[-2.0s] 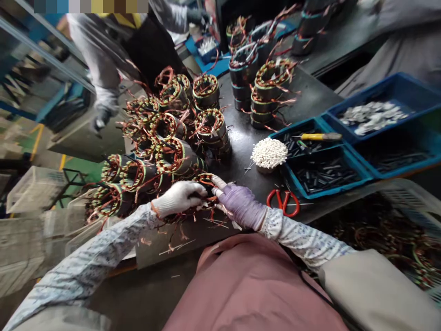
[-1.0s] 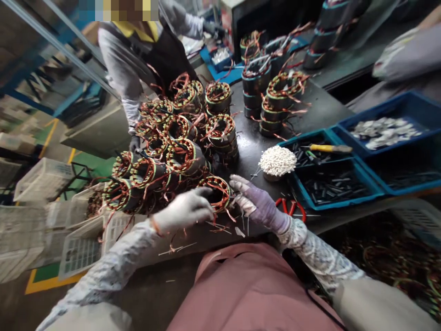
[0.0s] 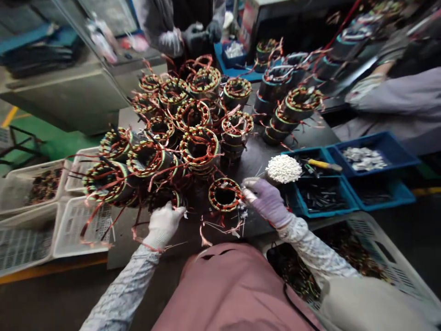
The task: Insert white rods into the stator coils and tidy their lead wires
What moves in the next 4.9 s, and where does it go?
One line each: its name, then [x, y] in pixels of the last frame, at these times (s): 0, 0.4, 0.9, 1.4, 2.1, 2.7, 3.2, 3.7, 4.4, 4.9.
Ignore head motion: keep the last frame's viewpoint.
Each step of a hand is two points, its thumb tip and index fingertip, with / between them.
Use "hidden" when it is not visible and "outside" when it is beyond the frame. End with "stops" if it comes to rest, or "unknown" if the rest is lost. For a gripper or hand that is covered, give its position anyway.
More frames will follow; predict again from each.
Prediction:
copper-wound stator: [225, 196] [222, 196] [230, 194] [229, 195] [226, 192] [223, 196] [227, 194] [223, 196] [221, 195] [212, 204]
left hand: [179, 213]/[182, 210] [193, 206]/[198, 201] [225, 199]/[219, 193] [229, 193]/[224, 191] [243, 203]/[238, 203] [223, 191]/[218, 192] [249, 193]/[241, 205] [230, 216]/[227, 214] [229, 218]/[225, 217] [223, 234]/[227, 229]
right hand: [242, 188]/[240, 186] [216, 187]/[217, 185] [245, 198]/[237, 193] [244, 199]/[236, 192] [244, 201]/[237, 199] [246, 204]/[235, 196] [245, 204]/[236, 198] [248, 170]/[235, 171] [226, 175]/[221, 180] [260, 172]/[249, 175]

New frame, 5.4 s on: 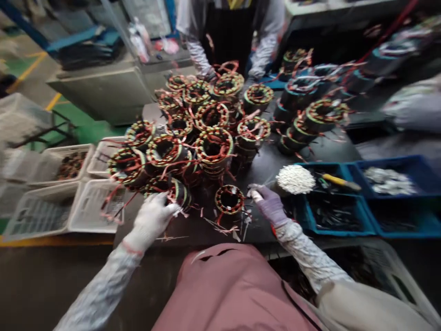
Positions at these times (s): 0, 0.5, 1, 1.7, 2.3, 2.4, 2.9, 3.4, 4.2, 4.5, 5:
copper-wound stator: [197, 196] [175, 192] stops
copper-wound stator: [229, 200] [230, 194] [235, 198] [235, 197] [237, 198] [236, 197] [227, 200] [184, 193] [153, 190] stops
right hand: [254, 191]/[250, 188] [231, 190]/[235, 189] [243, 199]/[240, 194] [239, 212]/[238, 198] [245, 208]/[242, 199] [257, 204]/[254, 195] [220, 184]/[222, 186] [260, 191]/[252, 193] [229, 197]/[228, 195] [235, 200]/[235, 198] [232, 205]/[232, 205]

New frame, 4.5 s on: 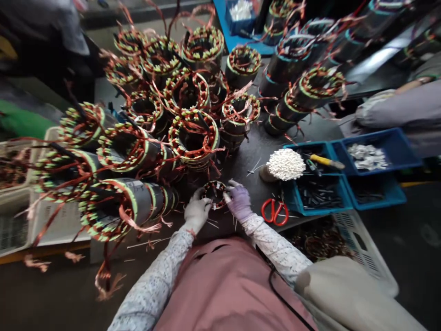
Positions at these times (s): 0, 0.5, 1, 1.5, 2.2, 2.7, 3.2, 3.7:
copper-wound stator: [215, 194] [218, 201] [229, 203] [221, 200] [218, 200] [209, 197] [199, 182] [199, 182]
left hand: [212, 205]/[213, 203] [212, 209]/[213, 207] [228, 199]/[226, 200] [227, 216]/[224, 211] [233, 213]/[226, 221] unknown
right hand: [223, 194]/[223, 191] [220, 200]/[220, 199] [229, 213]/[226, 201] [228, 213]/[227, 202] [229, 211]/[226, 204] [214, 190]/[211, 183] [225, 179]/[220, 172] [244, 199]/[248, 188]

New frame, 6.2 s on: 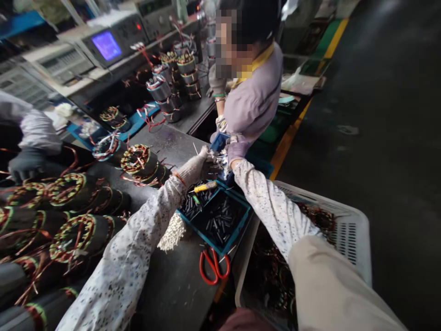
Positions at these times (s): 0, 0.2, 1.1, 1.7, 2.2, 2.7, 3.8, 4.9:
stack of copper-wound stators: [143, 166] [143, 166] [143, 166] [143, 166] hidden hidden outside outside
bunch of small white scraps: [219, 158] [213, 155] [224, 149] hidden hidden hidden hidden hidden
left hand: [205, 145]/[219, 161] [204, 145]/[218, 161] [151, 200]/[155, 199] unknown

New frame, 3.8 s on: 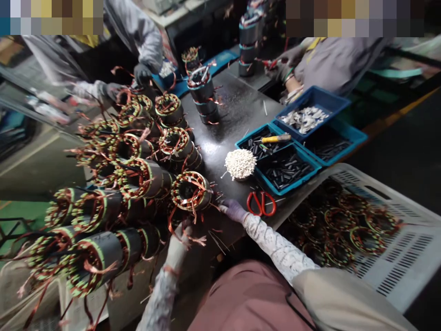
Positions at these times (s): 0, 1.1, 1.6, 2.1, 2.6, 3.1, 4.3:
stack of copper-wound stators: [192, 196] [218, 197] [214, 208] [216, 208] [217, 203] [216, 203] [224, 204]
yellow-handled tool: [271, 139] [275, 137] [305, 144] [249, 231] [245, 225] [240, 222] [239, 214]
left hand: [191, 228]/[191, 225] [217, 228]/[208, 207] [199, 236]/[211, 218] [208, 232]/[207, 214] [211, 231]/[208, 218] [210, 230]/[205, 220] [200, 233]/[200, 229]
right hand: [218, 205]/[215, 206] [284, 140]/[279, 136] [294, 150]/[299, 146] [257, 232]/[249, 218] [252, 224]/[244, 210] [246, 221]/[239, 209] [249, 209]/[249, 210]

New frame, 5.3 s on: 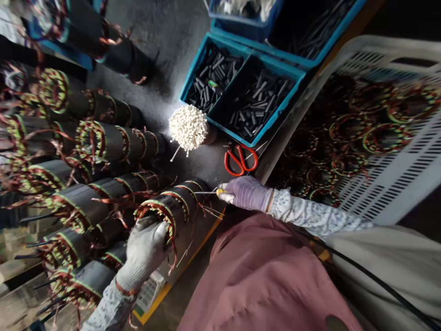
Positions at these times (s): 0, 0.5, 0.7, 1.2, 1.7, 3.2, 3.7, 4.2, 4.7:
stack of copper-wound stators: [116, 143] [116, 143] [116, 143] [116, 143] [116, 143] [116, 143] [116, 143] [125, 146] [143, 163]
yellow-handled tool: [220, 191] [212, 182] [213, 182] [190, 190] [214, 185] [204, 191] [222, 184] [224, 186] [209, 189]
left hand: [167, 235]/[168, 232] [167, 234]/[168, 229] [167, 233]/[168, 228] [165, 234]/[168, 230] [167, 233]/[169, 228] [167, 233]/[168, 229] [59, 170]/[59, 157] [120, 146]/[117, 143] [126, 189]/[133, 177]
right hand: [219, 196]/[221, 192] [209, 186]/[216, 182] [212, 185]/[216, 180] [193, 195]/[196, 192] [214, 188]/[217, 184] [206, 192]/[208, 191] [219, 188]/[216, 188] [222, 189]/[218, 186] [207, 193]/[203, 188]

